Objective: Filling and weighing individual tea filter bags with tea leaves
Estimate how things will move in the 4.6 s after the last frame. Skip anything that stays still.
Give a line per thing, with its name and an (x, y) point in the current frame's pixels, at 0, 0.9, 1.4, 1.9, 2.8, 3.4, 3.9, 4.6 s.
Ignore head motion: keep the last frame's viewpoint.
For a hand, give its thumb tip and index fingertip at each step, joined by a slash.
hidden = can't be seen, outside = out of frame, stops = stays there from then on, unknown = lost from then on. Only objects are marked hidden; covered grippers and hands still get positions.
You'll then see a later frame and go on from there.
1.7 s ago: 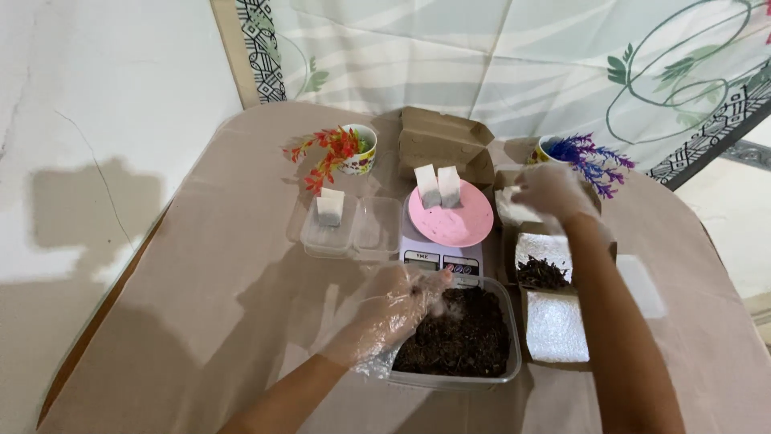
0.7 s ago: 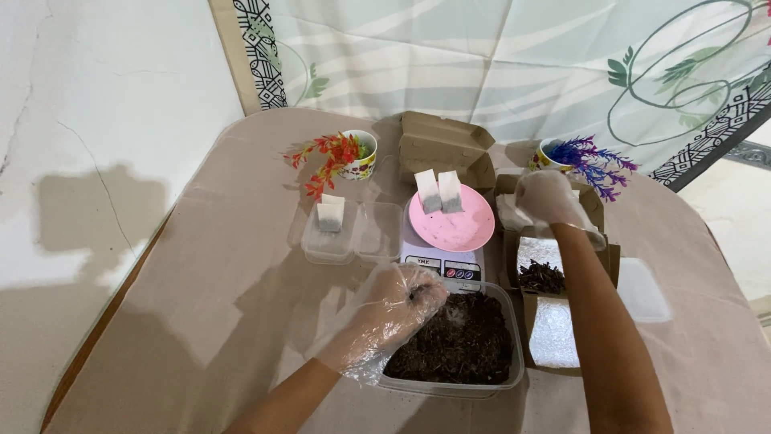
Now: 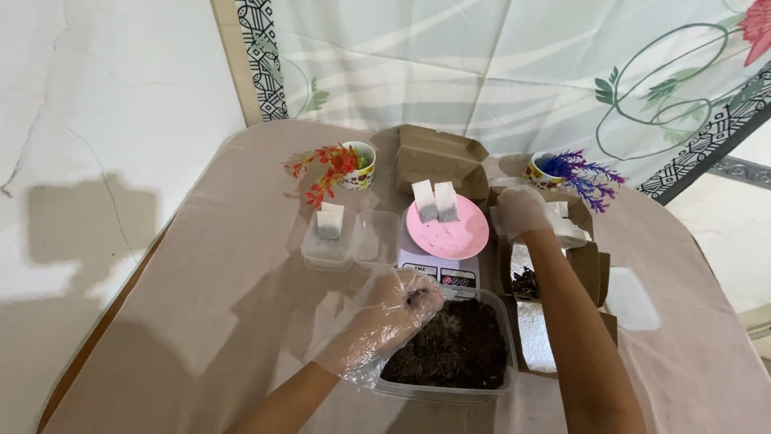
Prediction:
white paper tea filter bag: hidden (524, 188) (552, 230) (461, 288) (450, 286) (439, 273) (438, 269) (457, 275)
white paper tea filter bag: hidden hidden hidden hidden hidden (549, 192) (511, 205) (537, 217)
left hand: (443, 288)/(431, 297) (442, 292)/(438, 294) (455, 306)/(453, 277) (451, 294)/(451, 304) (444, 274)/(448, 285) (436, 262)/(432, 273) (427, 262)/(426, 261) (442, 280)/(442, 282)
right hand: (494, 213)/(511, 210) (523, 197)/(526, 201) (580, 226)/(578, 222) (489, 282)/(484, 279) (453, 287)/(458, 289) (571, 188)/(569, 193) (513, 211)/(511, 231) (497, 233)/(494, 246)

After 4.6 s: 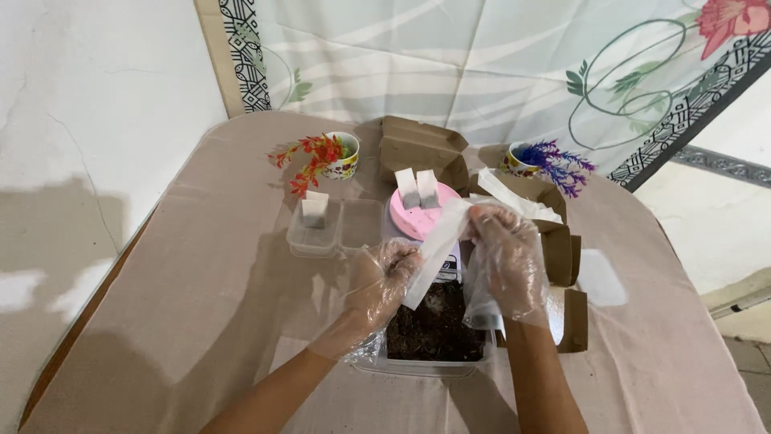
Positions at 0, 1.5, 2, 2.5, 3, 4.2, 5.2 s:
white paper tea filter bag: (435, 250) (395, 230) (426, 261) (399, 257) (411, 247) (419, 253) (428, 274)
left hand: (421, 257)/(422, 259) (411, 226)/(401, 242) (427, 253)/(415, 255) (397, 227)/(408, 241) (410, 243)/(411, 245) (388, 252)/(409, 221) (423, 283)/(418, 272)
right hand: (471, 208)/(468, 219) (415, 289)/(417, 295) (425, 250)/(439, 243) (412, 270)/(413, 274) (417, 257)/(423, 251) (421, 262)/(436, 245) (429, 256)/(432, 251)

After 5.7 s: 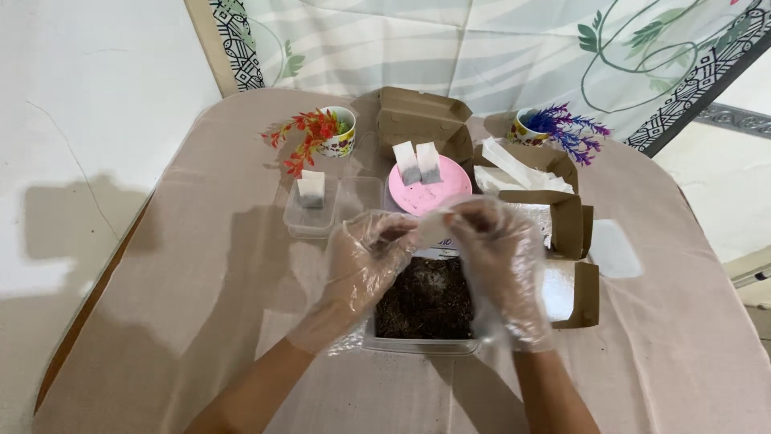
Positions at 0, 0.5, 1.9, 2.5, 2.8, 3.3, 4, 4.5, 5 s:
white paper tea filter bag: (431, 229) (418, 220) (417, 222) (428, 245) (417, 244) (422, 231) (433, 221) (424, 225) (423, 220)
left hand: (425, 239)/(416, 232) (417, 236)/(413, 225) (399, 237)/(413, 231) (405, 253)/(422, 226) (406, 242)/(410, 231) (412, 237)/(405, 234) (414, 231)/(417, 214) (406, 228)/(419, 220) (394, 228)/(412, 215)
right hand: (444, 217)/(446, 224) (422, 229)/(423, 232) (426, 230)/(430, 228) (438, 239)/(445, 237) (439, 234)/(435, 224) (430, 241)/(446, 229) (428, 236)/(448, 244) (430, 229)/(442, 224) (426, 237)/(436, 228)

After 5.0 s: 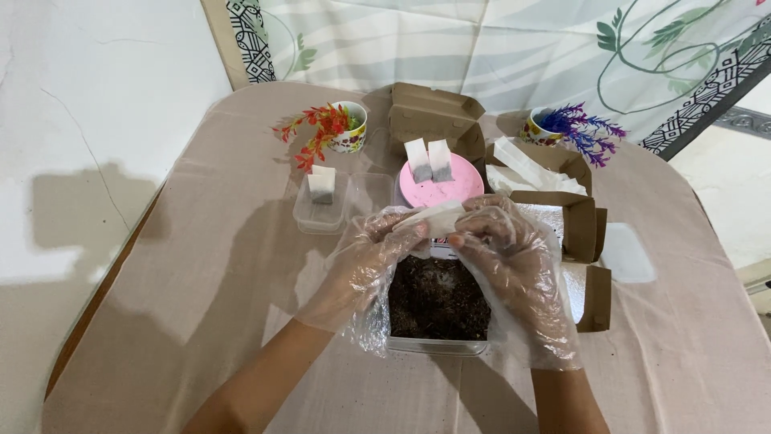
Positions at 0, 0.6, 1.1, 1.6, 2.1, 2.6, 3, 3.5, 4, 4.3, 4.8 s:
white paper tea filter bag: (438, 219) (434, 215) (410, 196) (411, 205) stops
left hand: (408, 226)/(426, 214) (422, 217)/(429, 221) (395, 204)/(394, 208) (402, 211)/(403, 215) stops
right hand: (442, 238)/(452, 228) (489, 227)/(482, 226) (473, 256)/(450, 236) (417, 293)/(421, 276) (415, 282)/(413, 273) (454, 289)/(452, 275) (432, 284)/(434, 275) (432, 289)/(425, 272) (431, 269)/(425, 272) (451, 273)/(446, 269) (433, 275)/(434, 267)

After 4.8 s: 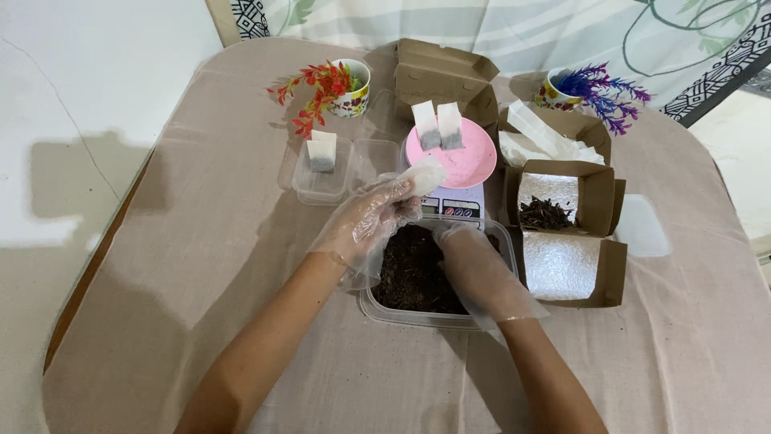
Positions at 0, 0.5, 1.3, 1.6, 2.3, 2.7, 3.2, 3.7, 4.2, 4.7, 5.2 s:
white paper tea filter bag: (423, 177) (423, 178) (435, 200) (457, 222) (464, 232) (452, 223) (446, 214) (440, 213) (438, 211) (440, 217) (452, 231)
left hand: (413, 186)/(413, 184) (412, 184)/(413, 184) (420, 198)/(419, 198) (435, 230)/(443, 220) (436, 232)/(445, 231) (443, 219)/(441, 224) (434, 211)/(430, 216) (431, 208)/(427, 213) (428, 203)/(425, 210) (427, 213)/(429, 221) (442, 225)/(440, 234)
right hand: (442, 248)/(442, 240) (446, 246)/(444, 245) (467, 242)/(463, 235) (482, 231)/(481, 221) (489, 234)/(481, 226) (503, 239)/(493, 238) (466, 250)/(456, 252) (437, 267)/(444, 257) (454, 272)/(452, 257) (480, 240)/(480, 228) (487, 240)/(468, 232)

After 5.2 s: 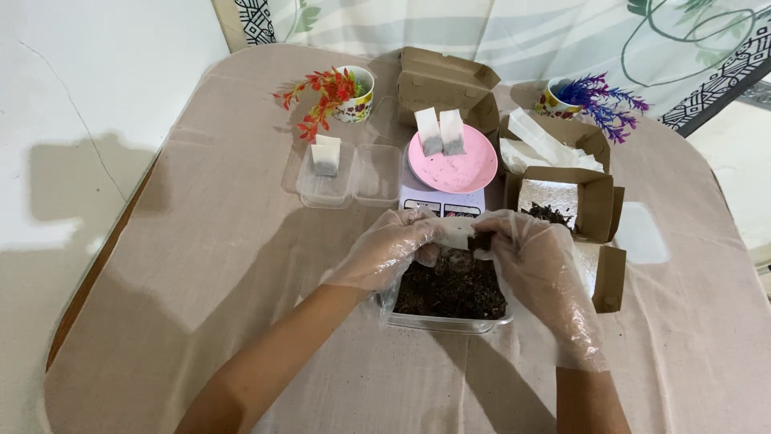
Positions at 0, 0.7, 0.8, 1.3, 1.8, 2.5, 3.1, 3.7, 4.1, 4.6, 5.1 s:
white paper tea filter bag: (453, 233) (452, 225) (454, 224) (457, 226) (455, 231) (451, 217) (465, 222) (467, 224) (458, 227) (448, 232) (449, 239)
left hand: (443, 227)/(442, 235) (433, 217)/(431, 218) (440, 217)/(433, 219) (436, 222)/(440, 222) (435, 229)/(443, 228) (437, 214)/(432, 216) (454, 245)/(454, 240) (451, 217)/(449, 208) (451, 215)/(442, 204) (441, 216)/(435, 208) (456, 226)/(442, 225)
right hand: (487, 242)/(469, 233) (491, 241)/(482, 233) (477, 248)/(474, 236) (474, 230)/(478, 224) (467, 230)/(470, 225) (471, 252)/(466, 235) (469, 233)/(471, 222) (457, 243)/(460, 237) (452, 253)/(453, 249) (441, 263)/(450, 262) (438, 257)/(439, 254)

